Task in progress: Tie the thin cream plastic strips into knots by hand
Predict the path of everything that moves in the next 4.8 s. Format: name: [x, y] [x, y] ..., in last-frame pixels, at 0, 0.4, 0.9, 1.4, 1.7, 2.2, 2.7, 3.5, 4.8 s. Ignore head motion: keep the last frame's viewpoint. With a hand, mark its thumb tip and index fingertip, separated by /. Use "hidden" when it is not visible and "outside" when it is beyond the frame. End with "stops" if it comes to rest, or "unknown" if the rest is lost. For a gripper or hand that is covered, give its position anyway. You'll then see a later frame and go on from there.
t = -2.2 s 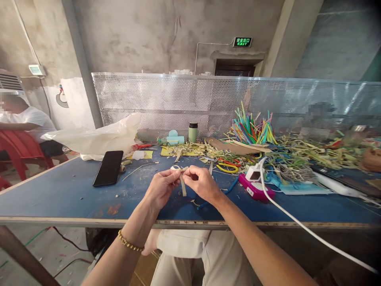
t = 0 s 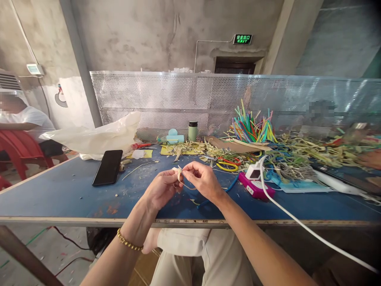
thin cream plastic strips: [179, 172] [182, 173] [181, 173] [179, 171] [181, 172] [183, 174] [183, 174] [188, 180] [181, 172]
left hand: [183, 174]/[182, 177] [186, 174]/[185, 176] [188, 174]/[186, 175] [185, 173]/[183, 173] [186, 175]/[185, 178] [187, 178]/[186, 182] [187, 178]/[187, 181] [193, 182]/[196, 188] [184, 172]/[181, 174]
right hand: [184, 172]/[183, 174] [184, 173]/[185, 175] [184, 173]/[187, 175] [183, 171]/[188, 177] [189, 165]/[185, 170] [186, 174]/[186, 176] [187, 173]/[187, 176] [186, 172]/[191, 176] [183, 172]/[186, 180]

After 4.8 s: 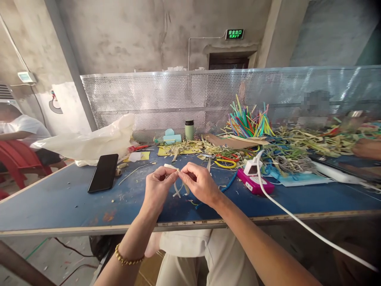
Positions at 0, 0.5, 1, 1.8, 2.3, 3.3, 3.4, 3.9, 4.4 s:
thin cream plastic strips: [177, 172] [177, 173] [178, 173] [180, 174] [183, 177] [179, 171] [180, 171] [187, 180] [190, 179]
left hand: [180, 173]/[177, 175] [178, 172]/[177, 175] [182, 173]/[182, 174] [184, 176]/[184, 179] [186, 179]/[187, 181] [179, 171]/[183, 178] [180, 171]/[183, 177] [190, 181]/[189, 186] [190, 181]/[193, 179]
right hand: [178, 172]/[183, 180] [177, 177]/[183, 185] [185, 167]/[180, 167] [183, 171]/[183, 178] [183, 169]/[186, 174] [180, 173]/[184, 180] [179, 175]/[184, 182] [181, 171]/[184, 177] [189, 164]/[192, 165]

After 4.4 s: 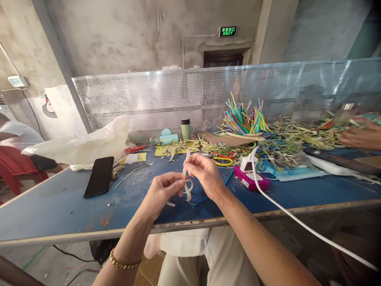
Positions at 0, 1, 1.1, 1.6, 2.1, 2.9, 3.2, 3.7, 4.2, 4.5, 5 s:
thin cream plastic strips: [185, 179] [173, 172] [173, 172] [175, 174] [172, 170] [173, 171] [170, 169] [172, 170] [177, 174] [177, 173] [174, 173]
left hand: [185, 181]/[189, 179] [177, 174]/[176, 175] [175, 172]/[177, 174] [177, 174]/[176, 176] [176, 166]/[172, 167] [175, 165]/[169, 167] [169, 165]/[164, 165] [173, 167]/[169, 169] [179, 171]/[175, 175] [178, 170]/[175, 174] [175, 169]/[172, 172]
right hand: [184, 164]/[187, 165] [178, 174]/[174, 176] [178, 174]/[175, 175] [190, 171]/[176, 174] [176, 180]/[176, 185] [171, 187]/[174, 175] [180, 179]/[177, 178] [178, 182]/[180, 188] [181, 169]/[184, 171] [181, 170]/[185, 173] [181, 171]/[178, 174]

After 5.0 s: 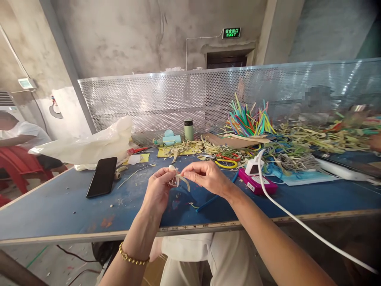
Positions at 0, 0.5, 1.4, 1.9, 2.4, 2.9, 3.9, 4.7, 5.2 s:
left hand: [178, 171]/[175, 174] [180, 170]/[175, 173] [180, 173]/[176, 175] [182, 171]/[177, 175] [186, 170]/[186, 173] [186, 172]/[184, 175] [180, 170]/[175, 170] [180, 172]/[176, 174] [179, 173]/[174, 175]
right hand: [185, 174]/[181, 176] [184, 179]/[177, 180] [181, 181]/[181, 187] [186, 168]/[190, 175] [190, 169]/[195, 175] [190, 169]/[193, 175] [186, 177]/[177, 172] [194, 173]/[188, 169] [185, 179]/[176, 181]

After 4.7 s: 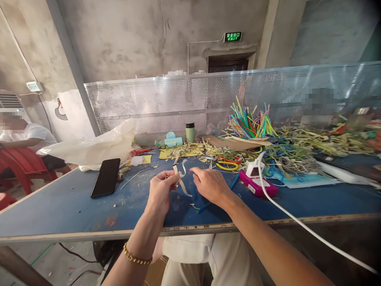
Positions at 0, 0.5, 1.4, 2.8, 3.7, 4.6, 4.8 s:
thin cream plastic strips: [179, 175] [177, 175] [186, 177] [185, 178] [188, 180] stops
left hand: [182, 174]/[177, 175] [180, 174]/[176, 176] [189, 183]/[187, 185] [186, 181]/[184, 186] [191, 184]/[187, 189] [185, 185]/[183, 188] [188, 185]/[184, 189]
right hand: [195, 175]/[190, 171] [187, 180]/[178, 183] [188, 174]/[189, 178] [194, 177]/[189, 175] [192, 177]/[192, 180] [195, 182]/[195, 183] [189, 180]/[191, 183]

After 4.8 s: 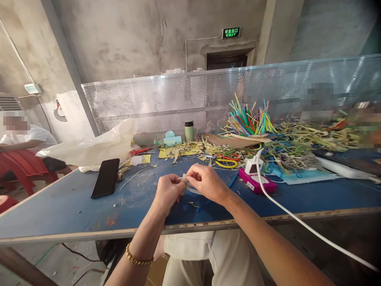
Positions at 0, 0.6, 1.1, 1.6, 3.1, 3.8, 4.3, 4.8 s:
thin cream plastic strips: [185, 180] [184, 180] [190, 182] [178, 172] [176, 155] [173, 155] [174, 156] [182, 167]
left hand: [187, 184]/[183, 187] [186, 186]/[183, 190] [191, 188]/[188, 191] [187, 174]/[183, 180] [179, 158]/[176, 158] [173, 153]/[171, 153] [177, 155]/[174, 156] [188, 167]/[182, 170]
right hand: [188, 178]/[190, 182] [183, 180]/[182, 181] [179, 168]/[181, 169] [171, 153]/[173, 161] [178, 164]/[180, 169] [178, 171]/[182, 173] [178, 168]/[183, 174] [182, 152]/[181, 150]

